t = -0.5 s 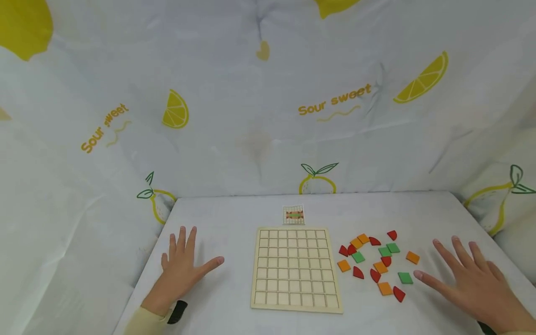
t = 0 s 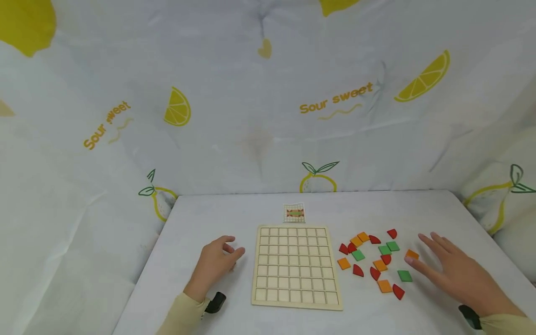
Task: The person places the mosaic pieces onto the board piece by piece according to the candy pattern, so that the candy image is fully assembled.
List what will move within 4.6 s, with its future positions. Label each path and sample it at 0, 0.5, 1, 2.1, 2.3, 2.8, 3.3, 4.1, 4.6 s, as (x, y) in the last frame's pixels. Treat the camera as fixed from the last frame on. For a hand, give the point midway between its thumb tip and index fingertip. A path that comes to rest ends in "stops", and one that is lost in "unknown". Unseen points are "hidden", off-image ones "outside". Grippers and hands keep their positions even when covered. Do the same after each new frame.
red quarter-circle mosaic piece: (352, 248) (352, 248) (352, 248) (352, 248) (352, 248) (350, 246) (346, 243) (327, 245) (323, 249)
left hand: (245, 246) (263, 257) stops
right hand: (425, 250) (413, 237) (385, 231) (353, 248) (355, 248) (358, 249) (352, 247) (332, 250) (332, 252)

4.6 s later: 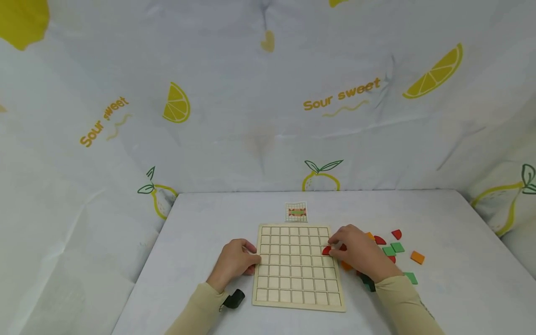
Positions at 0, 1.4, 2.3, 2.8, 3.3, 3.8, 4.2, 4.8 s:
orange square mosaic piece: (417, 257) (417, 257) (418, 256) (398, 250) (351, 251) (334, 259) (331, 260) (330, 260)
right hand: (336, 253) (427, 259) (426, 263) (403, 256) (356, 256) (341, 264) (338, 265) (341, 262)

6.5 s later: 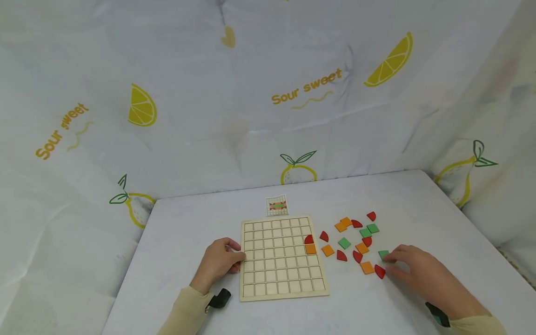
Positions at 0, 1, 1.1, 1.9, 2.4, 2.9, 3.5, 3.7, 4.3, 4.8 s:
red quarter-circle mosaic piece: (379, 272) (372, 255) (364, 253) (317, 260) stops
right hand: (393, 270) (379, 262) (370, 258) (323, 265) (320, 263) (320, 262) (335, 255) (360, 255) (393, 259) (392, 258)

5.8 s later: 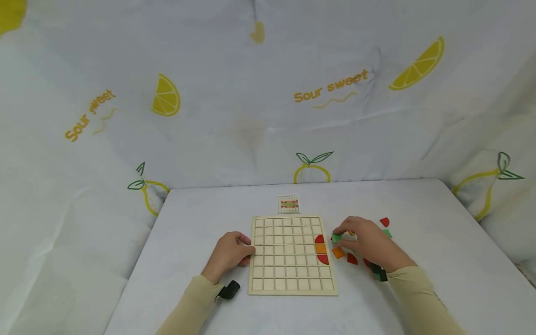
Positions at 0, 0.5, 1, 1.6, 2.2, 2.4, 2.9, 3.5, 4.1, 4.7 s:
green square mosaic piece: (337, 237) (313, 245) (311, 247) stops
red quarter-circle mosaic piece: (369, 228) (369, 228) (369, 228) (369, 228) (369, 228) (369, 228) (368, 228) (368, 226) (350, 222) (315, 233)
right hand: (343, 243) (318, 249) (317, 252) (317, 251) (363, 231) (376, 229) (374, 231) (374, 231) (353, 227) (319, 237)

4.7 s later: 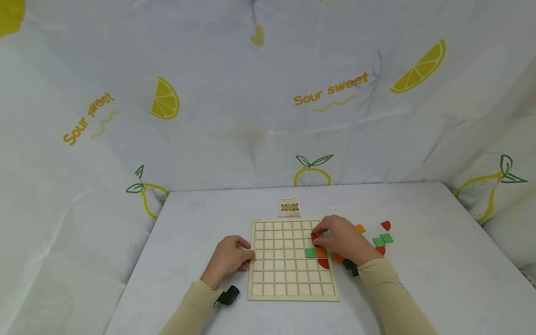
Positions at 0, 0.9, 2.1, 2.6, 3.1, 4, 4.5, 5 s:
red quarter-circle mosaic piece: (381, 250) (381, 250) (381, 250) (381, 250) (381, 250) (383, 252) (384, 253) (363, 247)
right hand: (319, 240) (313, 246) (317, 244) (358, 251) (390, 267) (392, 258) (391, 259) (367, 252)

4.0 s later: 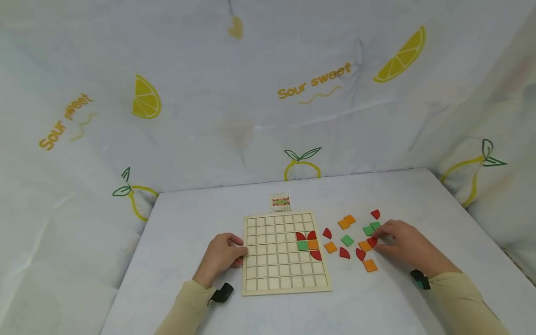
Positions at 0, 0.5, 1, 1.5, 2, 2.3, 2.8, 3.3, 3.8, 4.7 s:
red quarter-circle mosaic piece: (373, 241) (374, 242) (353, 238) (312, 246) (306, 253) (305, 255) stops
right hand: (382, 247) (380, 248) (357, 242) (317, 252) (311, 260) (311, 260) (312, 260) (310, 260) (312, 258) (385, 231)

